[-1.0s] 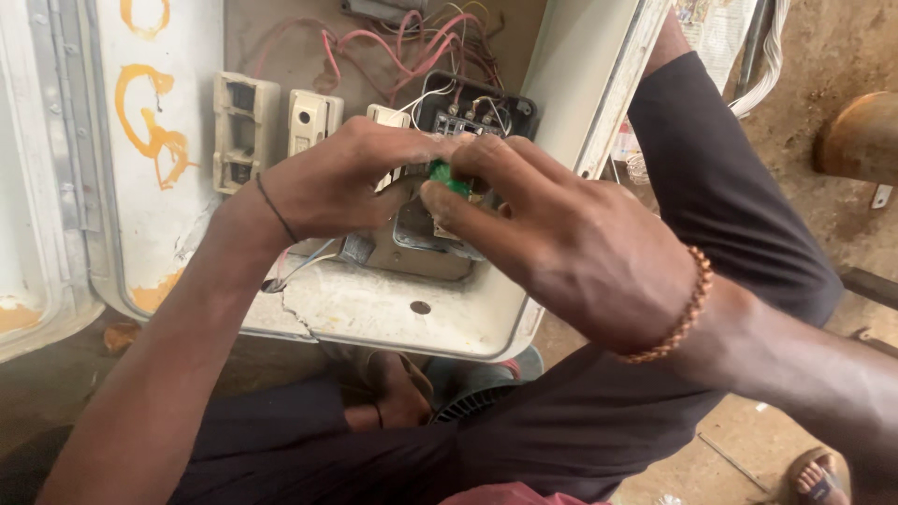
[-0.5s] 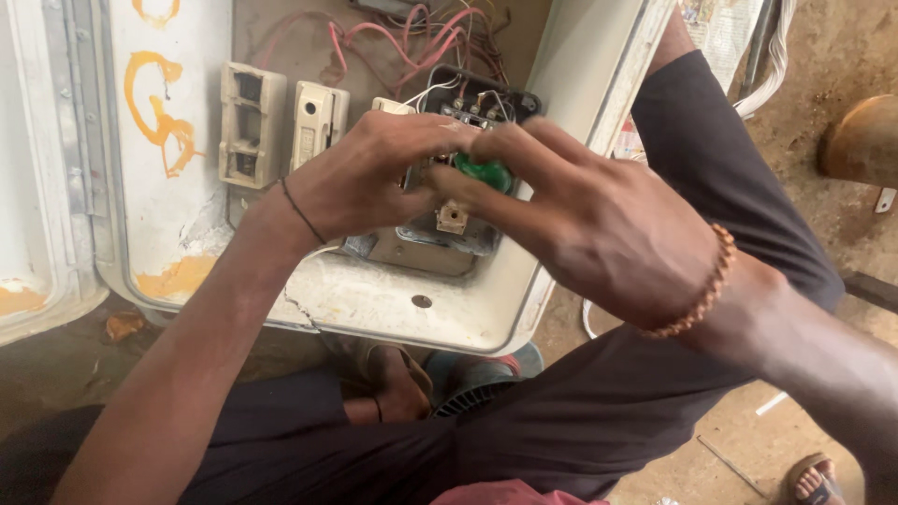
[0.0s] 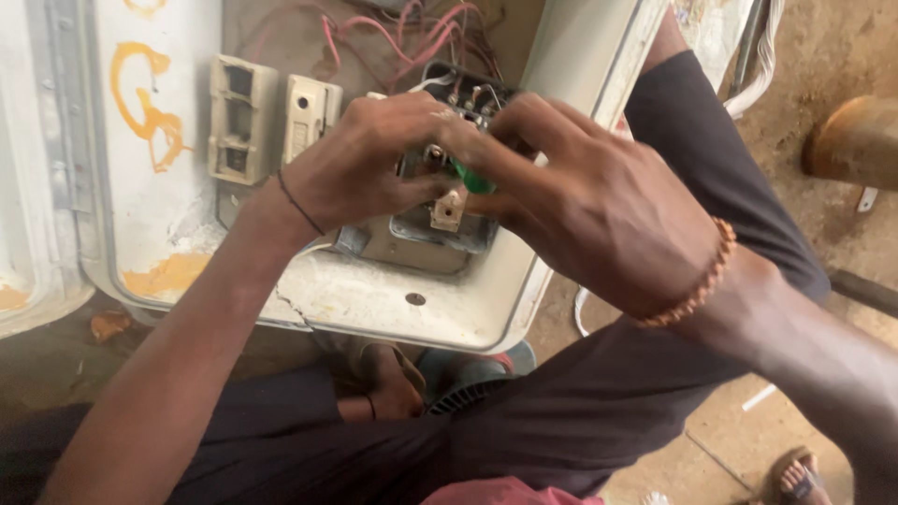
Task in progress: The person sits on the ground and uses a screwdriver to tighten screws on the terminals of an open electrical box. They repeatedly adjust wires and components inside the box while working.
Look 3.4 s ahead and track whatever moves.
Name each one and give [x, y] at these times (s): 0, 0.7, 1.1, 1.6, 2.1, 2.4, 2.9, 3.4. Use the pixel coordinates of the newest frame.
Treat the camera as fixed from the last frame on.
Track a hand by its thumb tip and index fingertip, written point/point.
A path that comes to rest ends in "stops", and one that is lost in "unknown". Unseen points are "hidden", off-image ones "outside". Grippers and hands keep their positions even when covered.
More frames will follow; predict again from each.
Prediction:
green-handled screwdriver: [474, 177] [462, 160] [459, 158] [455, 161] [445, 155] [447, 144] [455, 134] [466, 125]
left hand: [458, 184]/[474, 140] [461, 180]/[477, 133] [457, 178]/[479, 127] [450, 182]/[471, 135] [453, 179]/[456, 126] [458, 160]/[441, 108] [456, 148]/[448, 99] [437, 142]/[441, 114]
right hand: [476, 209]/[453, 140] [482, 189]/[460, 130] [477, 187]/[450, 128] [473, 184]/[447, 131] [427, 177]/[472, 124] [459, 172]/[435, 102] [477, 140]/[450, 114] [481, 145]/[438, 126]

